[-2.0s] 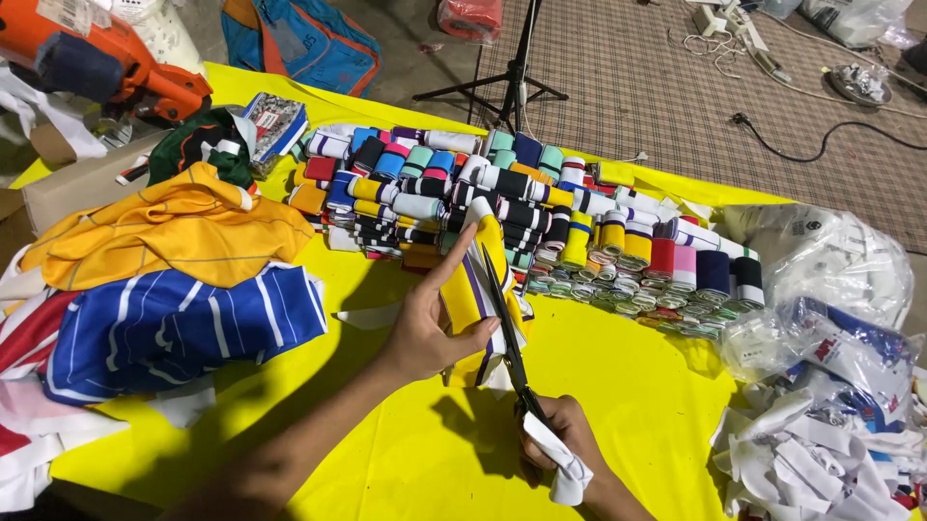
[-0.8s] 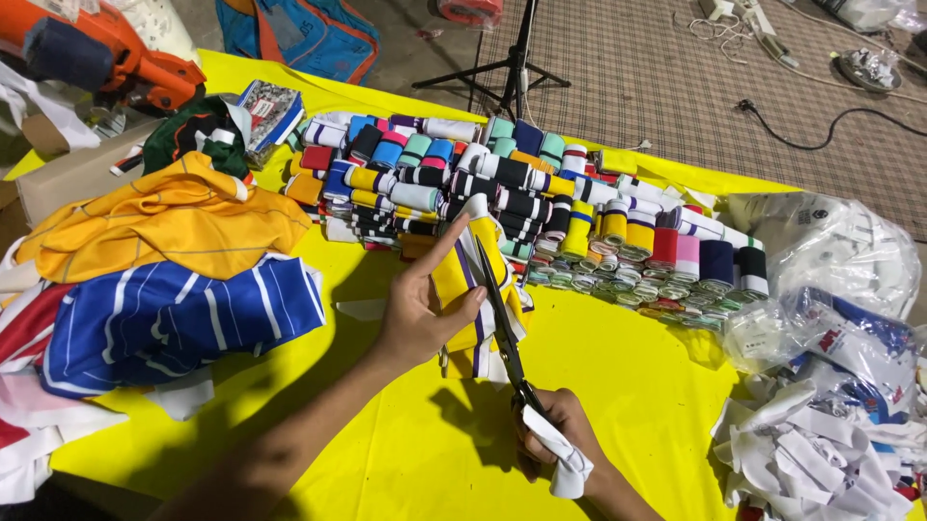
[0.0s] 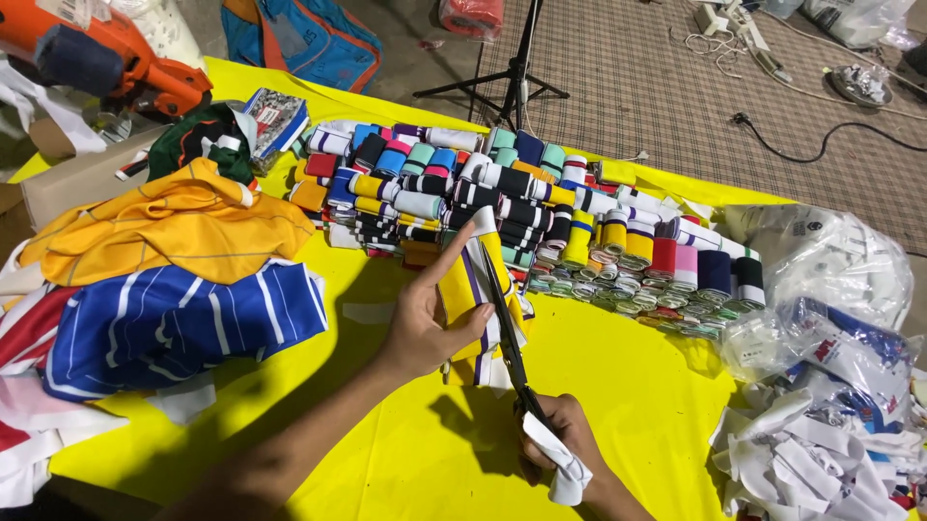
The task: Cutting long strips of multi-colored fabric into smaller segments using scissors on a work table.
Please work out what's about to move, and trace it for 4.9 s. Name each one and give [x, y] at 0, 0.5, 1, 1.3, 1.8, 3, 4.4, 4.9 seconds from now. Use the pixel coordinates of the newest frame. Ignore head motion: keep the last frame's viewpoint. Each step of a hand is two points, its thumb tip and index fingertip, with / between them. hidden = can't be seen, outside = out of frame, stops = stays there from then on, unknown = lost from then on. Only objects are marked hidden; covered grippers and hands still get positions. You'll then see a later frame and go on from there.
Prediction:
left hand: [491, 315]/[472, 228] [496, 315]/[476, 230] [499, 322]/[478, 229] [499, 321]/[477, 229] [500, 327]/[478, 231] [501, 331]/[476, 230] [482, 289]/[476, 227] [490, 299]/[475, 231]

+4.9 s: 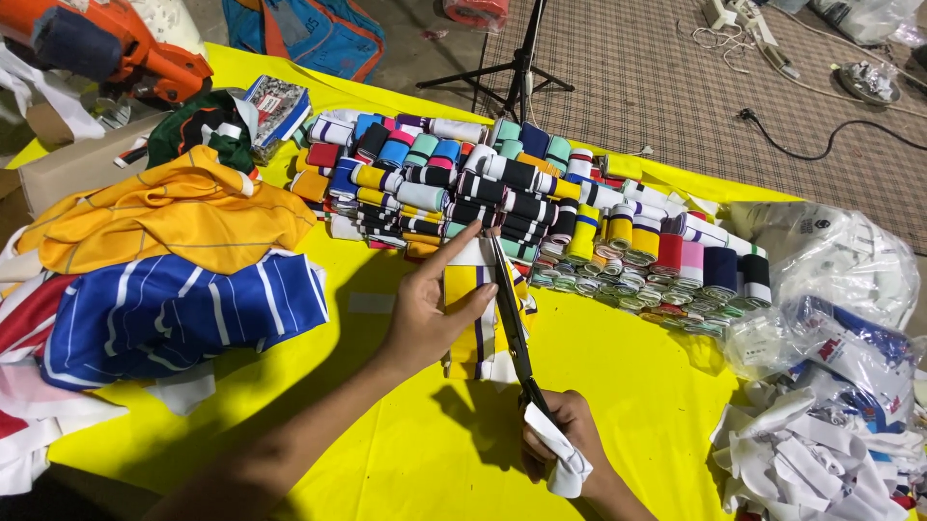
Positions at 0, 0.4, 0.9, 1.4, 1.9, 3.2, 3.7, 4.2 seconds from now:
black scissors with cloth-wrapped handle: [520, 353] [519, 353] [522, 352] [524, 350] [535, 349] [537, 367] stops
left hand: [493, 294]/[479, 225] [496, 296]/[476, 225] [494, 292]/[482, 229] [497, 290]/[477, 221] [470, 271]/[469, 235] [478, 321]/[498, 266] stops
right hand: [518, 411]/[533, 439] [515, 411]/[532, 439] [516, 405]/[531, 435] [515, 405]/[542, 438] [574, 409]/[576, 434] [581, 440]/[576, 444] stops

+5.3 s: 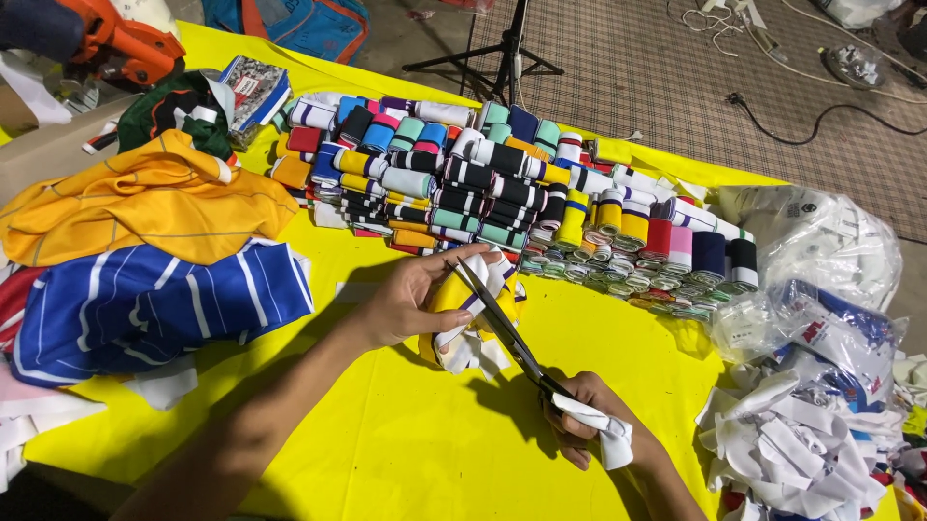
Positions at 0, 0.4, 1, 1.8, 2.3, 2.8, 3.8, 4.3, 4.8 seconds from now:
yellow fabric strip with purple and white stripes: [455, 297] [456, 297] [458, 300] [463, 301] [465, 304] [469, 306] [474, 314] [470, 322] [452, 338]
left hand: [469, 318]/[489, 249] [472, 321]/[484, 245] [476, 322]/[488, 246] [478, 329]/[490, 250] [480, 332]/[494, 254] [483, 341]/[496, 257] [492, 346]/[509, 267] [493, 347]/[507, 270] [477, 312]/[478, 275]
right hand: [544, 426]/[579, 432] [547, 414]/[569, 434] [545, 416]/[561, 432] [548, 415]/[566, 432] [541, 413]/[557, 431] [541, 413]/[556, 431] [548, 413]/[564, 435] [538, 429]/[567, 424] [550, 406]/[552, 426]

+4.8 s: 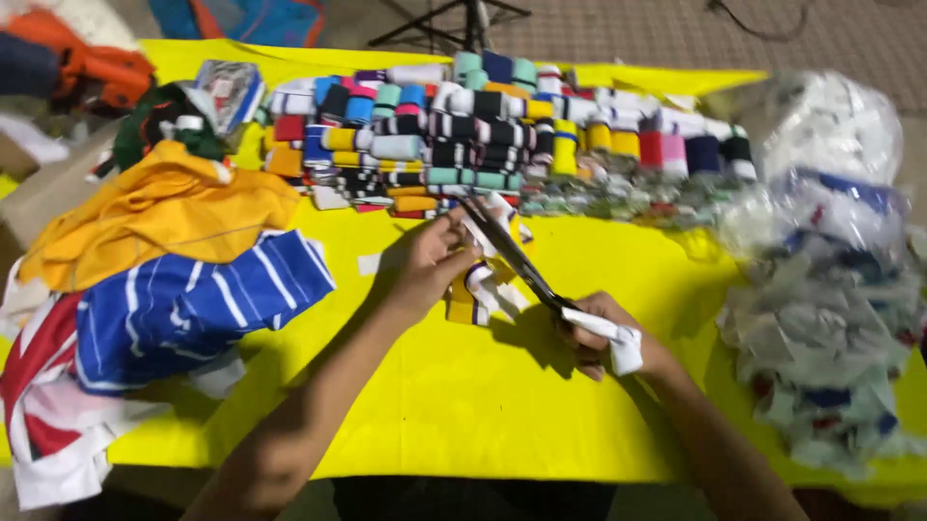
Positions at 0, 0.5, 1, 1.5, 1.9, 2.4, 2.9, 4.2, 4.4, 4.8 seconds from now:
black scissors with cloth-wrapped handle: [533, 278] [521, 233] [532, 245] [548, 236] [514, 243] [512, 225] hidden [517, 208] stops
yellow fabric strip with purple and white stripes: [466, 287] [455, 278] [447, 269] [472, 263] [470, 306] [470, 279] [507, 259] [468, 260] [472, 254] [486, 274]
yellow and white fabric remnant: hidden [499, 250] [499, 250] [526, 238] [517, 223] stops
left hand: [484, 256]/[479, 223] [468, 242]/[465, 194] [472, 254]/[451, 242] [496, 277]/[494, 250] [463, 321]/[464, 307] [443, 260]/[466, 252] [454, 257]/[459, 240] [419, 199]/[430, 196] [441, 227]/[452, 215] [481, 257]/[451, 271]
right hand: [570, 330]/[576, 350] [557, 307]/[574, 330] [564, 318]/[571, 312] [583, 310]/[578, 284] [551, 322]/[558, 290] [558, 279]/[540, 241] [566, 266]/[554, 263] [566, 330]/[547, 313] [528, 305]/[506, 298] [504, 301]/[492, 292]

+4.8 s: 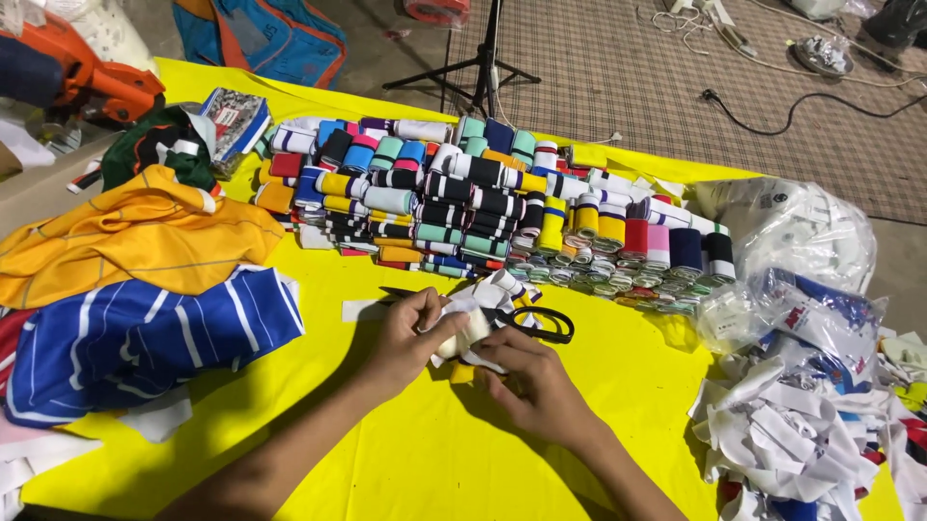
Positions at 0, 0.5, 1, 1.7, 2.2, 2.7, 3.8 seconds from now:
yellow fabric strip with purple and white stripes: [463, 339] [483, 349] [482, 358] [479, 348] [478, 345] [478, 351] [494, 317]
left hand: [460, 319]/[428, 329] [476, 337]/[488, 300] [484, 344]/[494, 328] [472, 322]/[479, 322] [475, 330]/[478, 322] [477, 333]/[478, 326] [464, 347]/[473, 332]
right hand: [478, 371]/[467, 359] [489, 348]/[489, 344] [490, 341]/[497, 340] [493, 332]/[488, 344] [492, 333]/[498, 339] [486, 340]/[496, 342] [533, 276]/[538, 274]

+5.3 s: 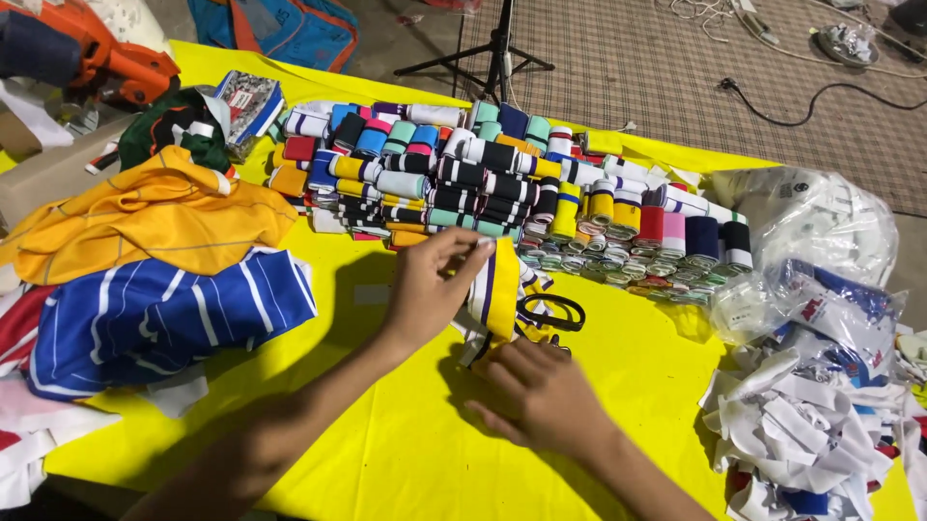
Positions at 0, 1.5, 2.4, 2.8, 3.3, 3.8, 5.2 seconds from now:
yellow fabric strip with purple and white stripes: [494, 292] [473, 347] [475, 356] stops
left hand: [492, 254]/[495, 245] [481, 271]/[489, 264] [471, 281]/[487, 284] [477, 288]/[489, 271] [478, 288]/[497, 274] [484, 284]/[496, 266] [484, 293]/[492, 264]
right hand: [467, 403]/[481, 380] [493, 288]/[499, 277] [510, 299]/[504, 293] [498, 298]/[500, 271] [506, 295]/[506, 277] stops

